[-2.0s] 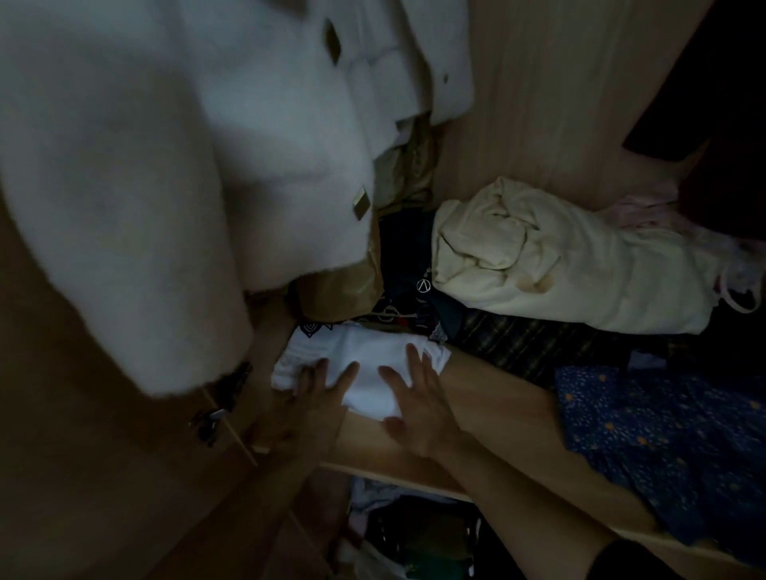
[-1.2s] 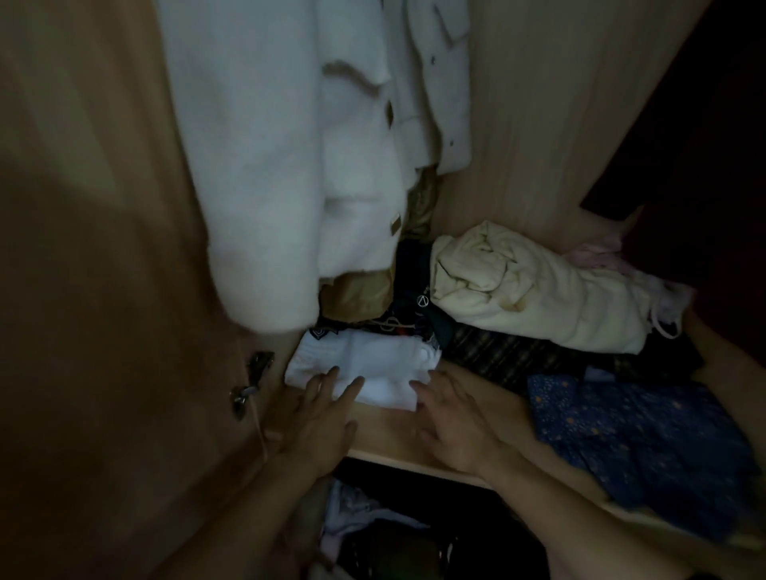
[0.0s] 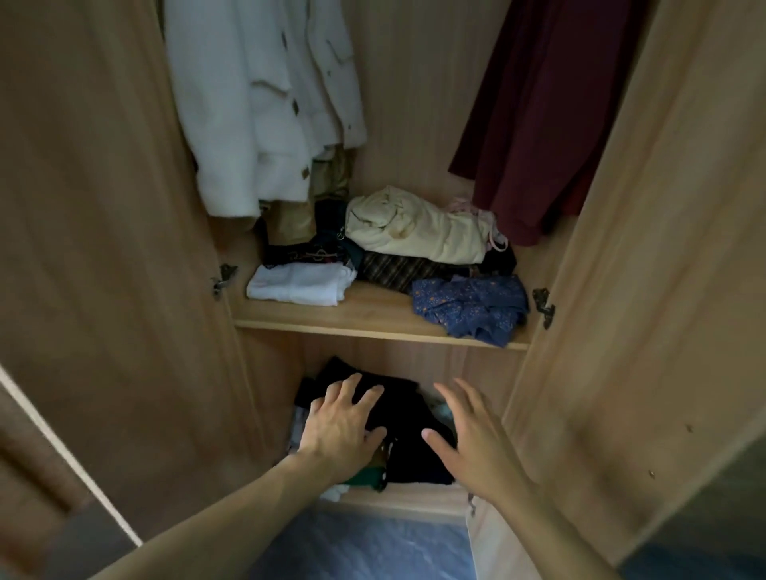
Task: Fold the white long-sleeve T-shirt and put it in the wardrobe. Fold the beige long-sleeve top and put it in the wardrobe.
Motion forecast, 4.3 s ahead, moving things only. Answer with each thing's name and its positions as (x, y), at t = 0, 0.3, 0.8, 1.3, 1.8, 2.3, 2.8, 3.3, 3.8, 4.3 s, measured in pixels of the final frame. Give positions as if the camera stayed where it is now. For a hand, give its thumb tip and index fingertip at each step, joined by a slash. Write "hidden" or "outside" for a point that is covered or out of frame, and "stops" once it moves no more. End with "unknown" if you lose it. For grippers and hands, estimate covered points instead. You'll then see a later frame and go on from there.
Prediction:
left hand: (386, 424)/(382, 379) (433, 455)/(433, 407) outside unknown
right hand: (425, 428)/(437, 382) (476, 474)/(496, 419) outside unknown

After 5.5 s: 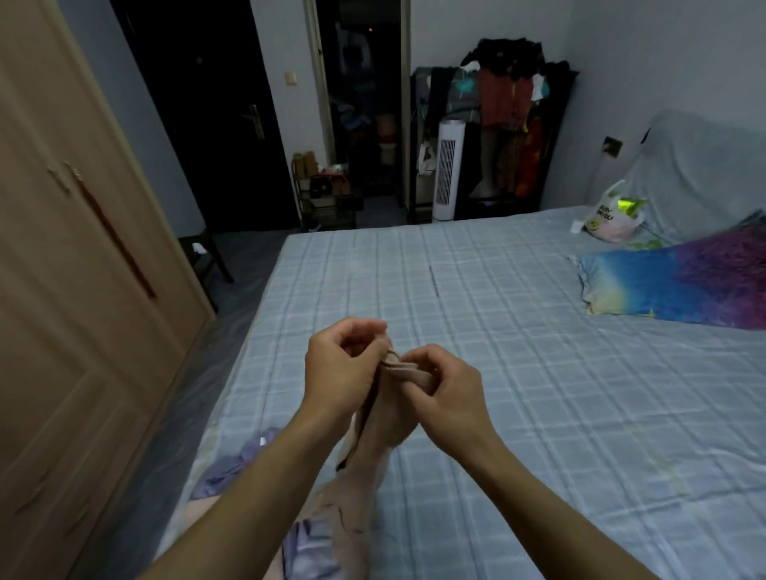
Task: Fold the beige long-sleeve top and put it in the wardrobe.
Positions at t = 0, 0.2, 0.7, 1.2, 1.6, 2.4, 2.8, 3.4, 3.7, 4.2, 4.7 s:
beige long-sleeve top: (377, 442) (386, 441) (397, 412) (408, 406) (419, 389) (412, 426) (431, 444) (376, 310) (368, 196) (402, 332) (416, 521)
left hand: (381, 345)/(385, 327) (388, 368)/(395, 340) (362, 350)/(365, 340) (331, 350)/(336, 346) (312, 351)/(316, 346) (322, 395)/(328, 379) (346, 377)/(352, 373) (294, 221)/(302, 217) (254, 113)/(268, 101) (287, 304)/(296, 300) outside
right hand: (400, 380)/(400, 369) (437, 365)/(431, 363) (456, 299)/(441, 297) (490, 296)/(471, 284) (542, 266)/(529, 257) (557, 309)/(554, 307) (565, 350)/(561, 347) (492, 213)/(488, 212) (504, 93)/(502, 91) (530, 280)/(522, 276) (562, 573)/(565, 571)

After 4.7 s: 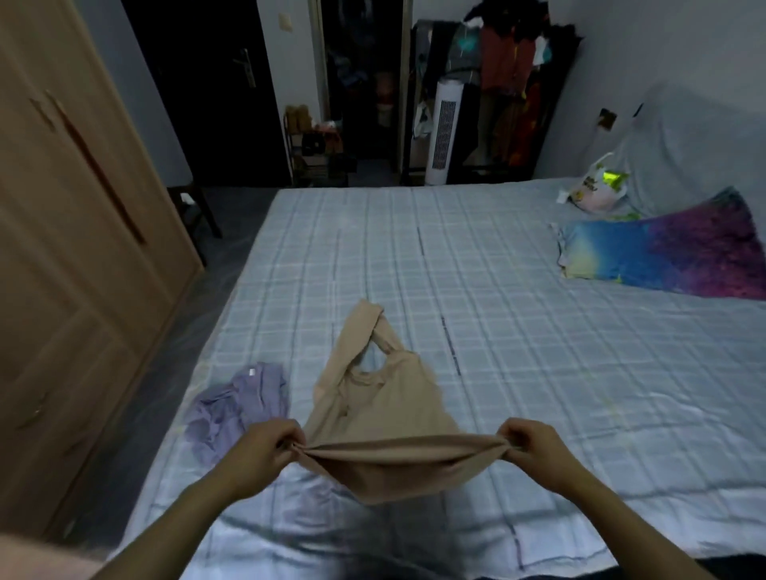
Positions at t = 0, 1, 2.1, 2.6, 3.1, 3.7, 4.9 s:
beige long-sleeve top: (385, 419) (370, 436) (373, 404) (373, 413) (369, 390) (353, 391) (358, 345)
left hand: (290, 455)/(300, 452) (336, 397)/(333, 397) (364, 365)/(366, 362) (351, 368)/(354, 369) (344, 344)/(345, 341) (314, 325)/(317, 322) (224, 153)/(219, 146)
right hand: (501, 456)/(503, 453) (425, 390)/(427, 384) (374, 367)/(371, 361) (384, 373)/(384, 374) (397, 359)/(398, 352) (395, 353)/(401, 347) (463, 185)/(471, 185)

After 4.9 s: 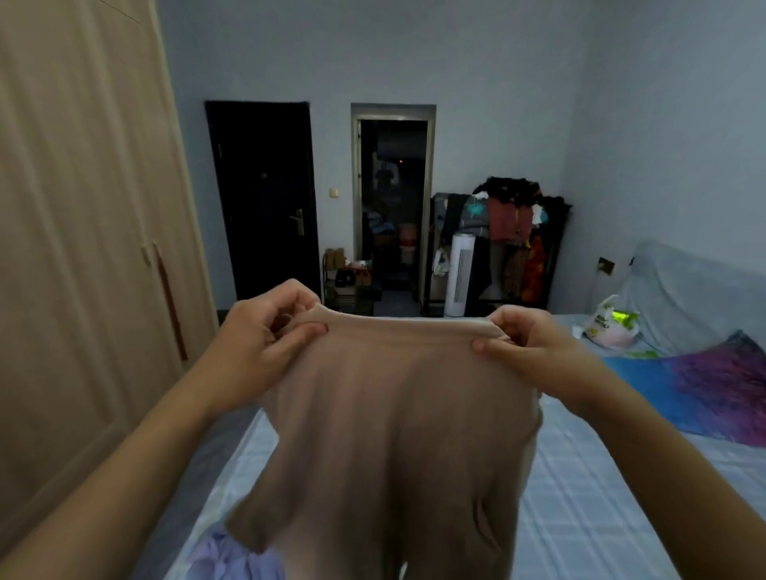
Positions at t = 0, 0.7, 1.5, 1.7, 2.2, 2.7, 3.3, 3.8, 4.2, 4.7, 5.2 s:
beige long-sleeve top: (401, 460) (381, 482) (362, 477) (373, 475) (403, 485) (391, 491) (362, 496) (357, 503) (355, 489) (389, 480) (421, 493)
left hand: (321, 323)/(317, 318) (316, 364)/(308, 363) (373, 351)/(366, 359) (378, 355)/(381, 354) (379, 399)/(360, 337) (388, 389)/(389, 377) (369, 360)/(374, 355) (353, 369)/(357, 361) (334, 367)/(337, 358) (342, 369)/(343, 361) (421, 369)/(424, 365)
right hand: (472, 344)/(478, 344) (474, 360)/(472, 355) (374, 342)/(384, 348) (375, 350)/(379, 349) (402, 362)/(398, 345) (418, 364)/(413, 342) (400, 453)/(412, 409) (402, 456)/(403, 433) (430, 421)/(431, 420) (459, 383)/(458, 399) (489, 474)/(491, 461)

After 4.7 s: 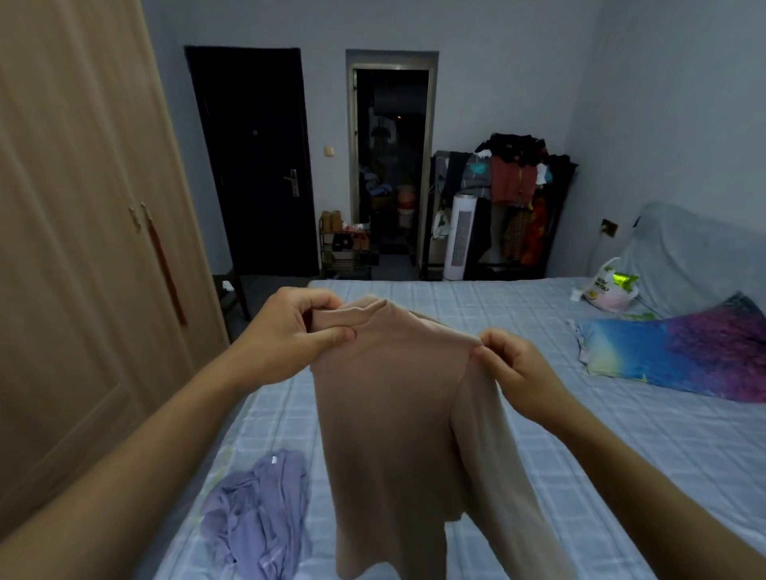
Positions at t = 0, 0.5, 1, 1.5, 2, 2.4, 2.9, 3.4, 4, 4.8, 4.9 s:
beige long-sleeve top: (401, 442) (428, 456) (425, 418) (417, 306) (412, 375) (428, 546) outside outside outside (425, 534) (429, 527)
left hand: (352, 334)/(353, 325) (435, 333)/(439, 329) (383, 308)/(382, 307) (381, 252)/(381, 249) (377, 365)/(376, 362) outside outside outside (462, 560)/(462, 537) (495, 525)/(491, 504) (500, 524)/(496, 499)
right hand: (473, 347)/(471, 363) (501, 436)/(502, 423) (479, 360)/(481, 364) (470, 275)/(469, 276) (473, 372)/(471, 370) outside outside outside (493, 551)/(502, 534) (502, 505)/(509, 509) (509, 498)/(515, 503)

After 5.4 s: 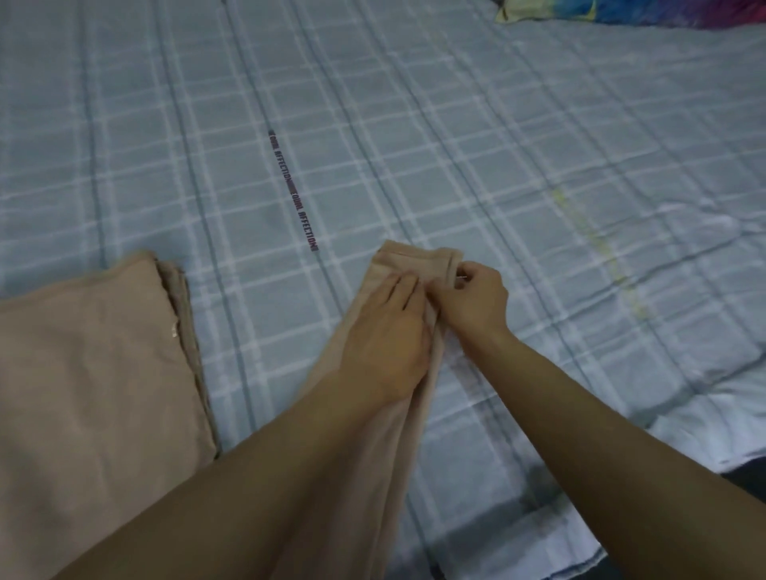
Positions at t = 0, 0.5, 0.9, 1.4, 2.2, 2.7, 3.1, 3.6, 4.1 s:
beige long-sleeve top: (156, 448) (231, 542) outside outside outside outside (139, 542) outside (131, 576)
left hand: (429, 320)/(426, 277) (334, 229)/(368, 225) outside/(3, 191) outside (179, 178)/(189, 232) (373, 283)/(402, 260) (343, 477)/(330, 424) (356, 502)/(337, 438) (355, 498)/(339, 433)
right hand: (432, 280)/(436, 286) (371, 242)/(345, 218) outside outside (230, 297)/(217, 292) (429, 279)/(420, 288) (438, 299)/(454, 308) (449, 250)/(448, 254) (425, 262)/(421, 272)

